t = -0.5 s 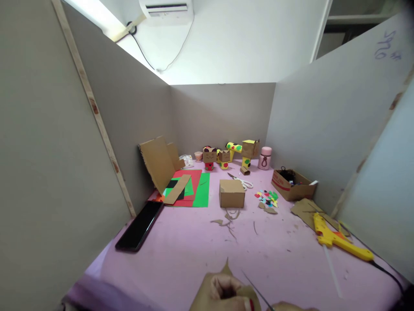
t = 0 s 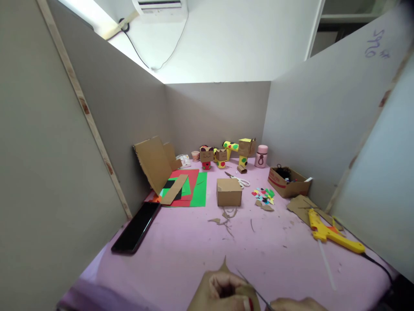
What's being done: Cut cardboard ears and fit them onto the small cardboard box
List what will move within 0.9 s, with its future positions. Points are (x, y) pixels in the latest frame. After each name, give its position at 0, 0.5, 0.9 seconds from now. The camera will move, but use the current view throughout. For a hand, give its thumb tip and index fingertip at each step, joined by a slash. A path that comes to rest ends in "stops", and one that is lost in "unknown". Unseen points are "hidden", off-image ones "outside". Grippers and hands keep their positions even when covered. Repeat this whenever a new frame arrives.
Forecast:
black-handled scissors: hidden (272, 274) (258, 244)
leaf-shaped cardboard ear: hidden (222, 264) (199, 250)

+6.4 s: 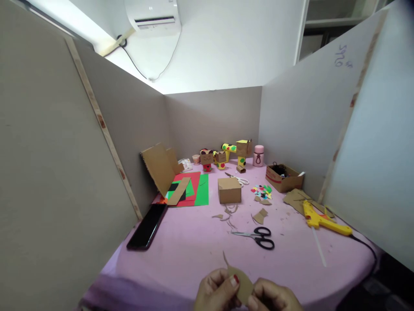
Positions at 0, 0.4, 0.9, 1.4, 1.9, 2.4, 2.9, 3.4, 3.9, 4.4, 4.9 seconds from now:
leaf-shaped cardboard ear: (235, 267) (232, 257) (229, 188) (228, 192) (227, 193) (225, 196) (217, 198) (221, 200) (221, 198) (225, 195) (220, 192)

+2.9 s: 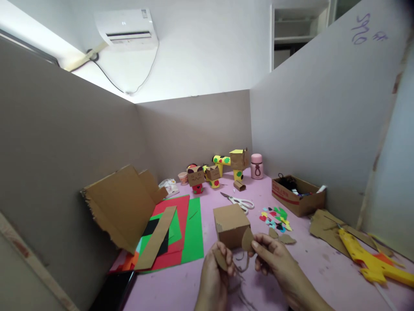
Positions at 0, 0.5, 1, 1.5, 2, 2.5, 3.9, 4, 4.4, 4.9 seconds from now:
leaf-shaped cardboard ear: (220, 257) (227, 255) (225, 254) (232, 248) (223, 243) (222, 220) stops
leaf-shaped cardboard ear: (247, 240) (246, 241) (246, 242) (246, 241) (247, 239) (241, 216) stops
left hand: (226, 247)/(224, 256) (227, 241)/(234, 242) (229, 257)/(234, 252) (241, 251)/(239, 247) (228, 241)/(231, 243) (225, 220)/(228, 221) (222, 225)/(224, 229) stops
right hand: (249, 241)/(250, 245) (248, 242)/(248, 245) (248, 243)/(248, 244) (249, 243)/(248, 243) (250, 240)/(249, 241) (244, 215)/(243, 214) (245, 221)/(243, 220) stops

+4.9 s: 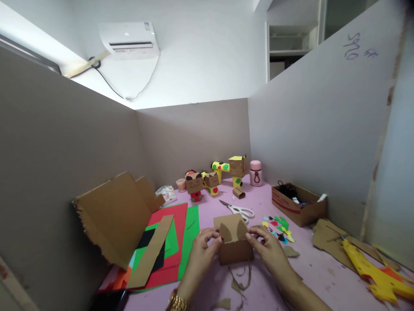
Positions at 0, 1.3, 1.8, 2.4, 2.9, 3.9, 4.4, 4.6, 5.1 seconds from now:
left hand: (221, 237)/(223, 244) (222, 240)/(223, 244) (221, 238)/(224, 240) (220, 239)/(223, 241) (220, 240)/(224, 244) (221, 240)/(223, 244) (220, 240)/(223, 243) (219, 239)/(222, 243) (235, 244)/(237, 252)
right hand: (247, 234)/(244, 233) (247, 234)/(244, 234) (246, 235)/(244, 234) (247, 235)/(243, 235) (247, 235)/(242, 235) (247, 236)/(246, 239) (247, 236)/(245, 238) (246, 235)/(245, 239) (246, 241)/(243, 245)

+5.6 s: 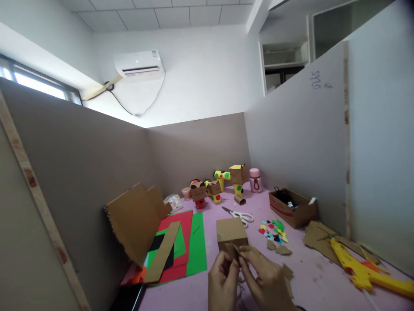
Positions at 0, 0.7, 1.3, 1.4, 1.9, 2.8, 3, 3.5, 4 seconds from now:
leaf-shaped cardboard ear: (230, 251) (232, 258) (220, 237) (220, 228) (224, 232) stops
leaf-shaped cardboard ear: (236, 250) (243, 253) (244, 232) (242, 226) (241, 231) stops
left hand: (237, 258)/(234, 269) (230, 263)/(233, 273) (216, 240)/(218, 242) (216, 232)/(217, 234) (220, 235)/(222, 238) stops
right hand: (243, 261)/(238, 258) (247, 256)/(249, 269) (249, 235)/(246, 235) (247, 229)/(246, 228) (246, 233)/(246, 233) stops

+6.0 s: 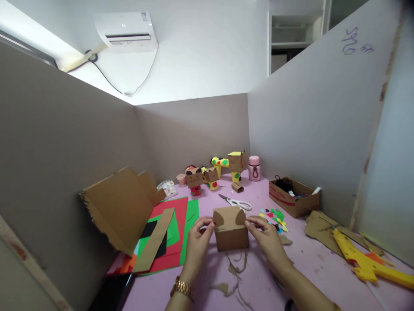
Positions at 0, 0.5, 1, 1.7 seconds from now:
leaf-shaped cardboard ear: (218, 219) (221, 222) (222, 223) (194, 217)
leaf-shaped cardboard ear: (241, 218) (238, 221) (238, 221) (253, 214)
left hand: (214, 223)/(215, 226) (217, 226)/(219, 229) (218, 226)/(220, 229) (196, 219)/(196, 221)
right hand: (246, 221)/(244, 220) (244, 223)/(241, 223) (244, 224)/(241, 223) (256, 217)/(254, 217)

